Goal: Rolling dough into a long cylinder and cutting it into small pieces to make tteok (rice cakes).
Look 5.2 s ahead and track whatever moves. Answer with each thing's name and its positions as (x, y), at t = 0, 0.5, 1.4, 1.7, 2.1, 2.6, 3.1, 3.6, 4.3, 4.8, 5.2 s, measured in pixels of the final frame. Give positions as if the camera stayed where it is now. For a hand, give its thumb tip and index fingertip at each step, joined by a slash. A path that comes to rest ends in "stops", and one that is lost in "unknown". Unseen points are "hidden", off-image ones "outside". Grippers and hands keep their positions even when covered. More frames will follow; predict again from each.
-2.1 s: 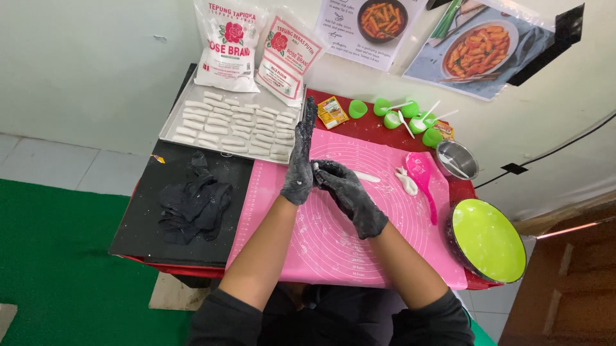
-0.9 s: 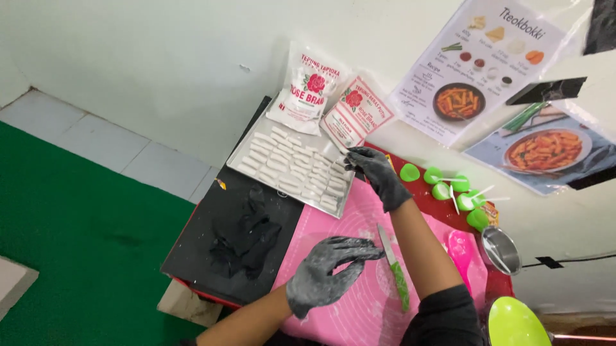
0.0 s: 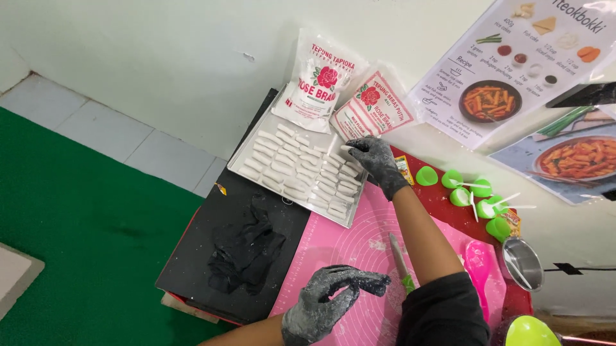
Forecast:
rice flour bag: (375, 108) (375, 108) (375, 108) (375, 108) (375, 108) (374, 107) (380, 103) (427, 132) (435, 144) (428, 138) (430, 140)
left hand: (360, 284)/(382, 277) (359, 284)/(381, 278) (353, 281)/(377, 273) (354, 281)/(378, 273) (344, 281)/(378, 271) (361, 284)/(383, 271) (368, 288)/(390, 272) (375, 295)/(393, 275) (375, 294)/(392, 270) (374, 292)/(391, 268) (363, 276)/(380, 251)
right hand: (345, 148)/(347, 146) (348, 157)/(347, 147) (347, 163)/(346, 151) (348, 163)/(346, 148) (412, 118)/(416, 124) (391, 121)/(393, 124) (406, 114)/(409, 114) (452, 148)/(450, 145) (452, 163)/(450, 157) (452, 150)/(444, 144) (474, 177)/(468, 171)

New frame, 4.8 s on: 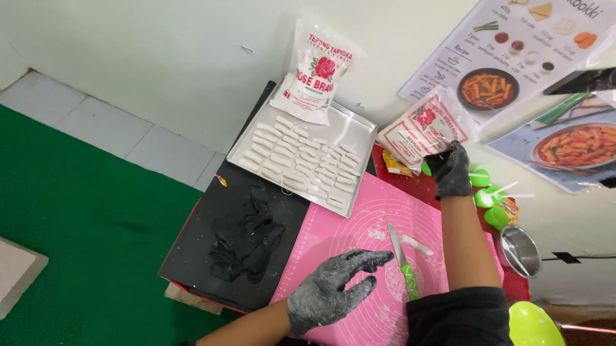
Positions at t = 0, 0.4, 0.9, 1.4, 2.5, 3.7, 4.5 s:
green-handled knife: (403, 262) (403, 262) (403, 262) (401, 268) (414, 308) (417, 309) (422, 311)
left hand: (372, 279)/(388, 255) (361, 263)/(377, 239) (369, 255)/(375, 232) (403, 258)/(404, 226) (433, 248)/(440, 253) (434, 261)/(448, 244) (410, 274)/(427, 273)
right hand: (450, 141)/(443, 134) (473, 167)/(467, 161) (423, 253)/(423, 243) (399, 271)/(406, 250) (419, 315)/(416, 307) (423, 313)/(419, 307) (429, 315)/(426, 314)

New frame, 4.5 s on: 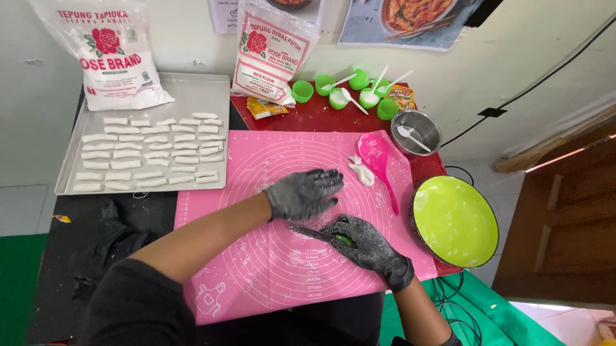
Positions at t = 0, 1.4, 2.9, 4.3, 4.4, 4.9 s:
green-handled knife: (327, 236) (340, 238) (352, 225) (324, 215) (320, 222) (319, 221)
left hand: (324, 204)/(339, 195) (330, 239)/(344, 214) (288, 181)/(300, 166) (293, 194)/(298, 173) (290, 192)/(299, 175) (287, 187)/(298, 174)
right hand: (330, 238)/(330, 237) (328, 237)/(325, 232) (349, 219)/(349, 208) (317, 222)/(324, 205) (315, 225)/(320, 210) (312, 225)/(319, 209)

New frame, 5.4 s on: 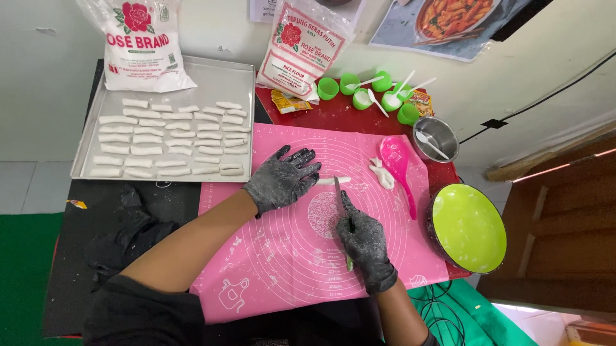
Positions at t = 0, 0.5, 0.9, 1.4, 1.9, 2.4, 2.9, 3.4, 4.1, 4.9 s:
left hand: (311, 185)/(320, 173) (311, 186)/(320, 173) (311, 186)/(320, 172) (321, 190)/(329, 171) (322, 189)/(329, 177) (321, 191)/(330, 181) (323, 193)/(332, 182) (324, 188)/(342, 177) (328, 194)/(337, 184) (333, 197)/(339, 176)
right hand: (336, 221)/(341, 208) (338, 222)/(343, 209) (337, 222)/(343, 206) (338, 220)/(343, 208) (340, 221)/(343, 208) (341, 222)/(346, 211) (346, 219)/(350, 204) (349, 218)/(353, 200) stops

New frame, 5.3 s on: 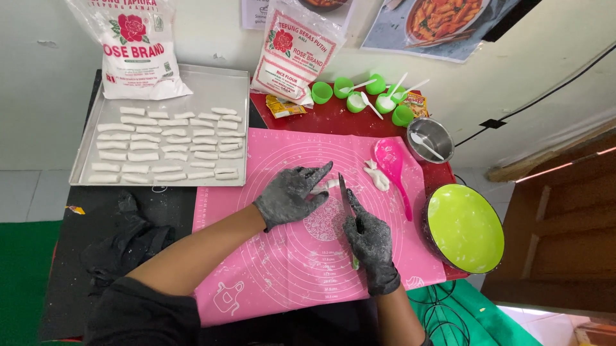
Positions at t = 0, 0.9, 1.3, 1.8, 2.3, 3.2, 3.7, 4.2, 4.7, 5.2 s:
green-handled knife: (347, 216) (348, 216) (348, 217) (348, 216) (347, 216) (344, 219) (333, 222) (340, 228) (343, 235) (343, 235)
rolled white dough strip: (317, 190) (321, 195) (321, 198) (322, 198) (321, 201) (313, 173) (313, 170) (327, 182) (337, 185) (336, 188)
left hand: (325, 195)/(329, 167) (324, 202)/(320, 189) (326, 202)/(321, 192) (325, 206)/(320, 192) (325, 208)/(318, 196) (308, 157)/(315, 163) (310, 151)/(322, 156) (323, 166)/(334, 167) (334, 183)/(339, 172) (327, 173)/(337, 175)
right hand: (345, 220)/(351, 205) (345, 220)/(350, 203) (345, 220)/(350, 202) (347, 220)/(350, 202) (345, 219)/(350, 203) (341, 223)/(344, 205) (329, 226)/(331, 215) (347, 216)/(348, 197) (342, 194)/(345, 182) (345, 187)/(347, 179)

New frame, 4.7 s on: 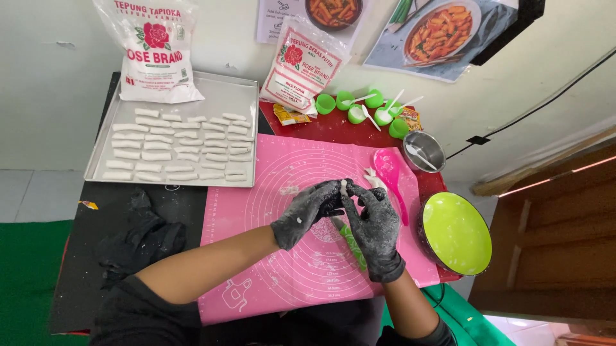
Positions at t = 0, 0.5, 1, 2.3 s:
left hand: (340, 186)/(344, 177) (333, 177)/(342, 180) (331, 168)/(347, 166) (322, 152)/(332, 160)
right hand: (347, 198)/(350, 186) (351, 190)/(353, 183) (363, 206)/(361, 194) (337, 182)/(335, 174)

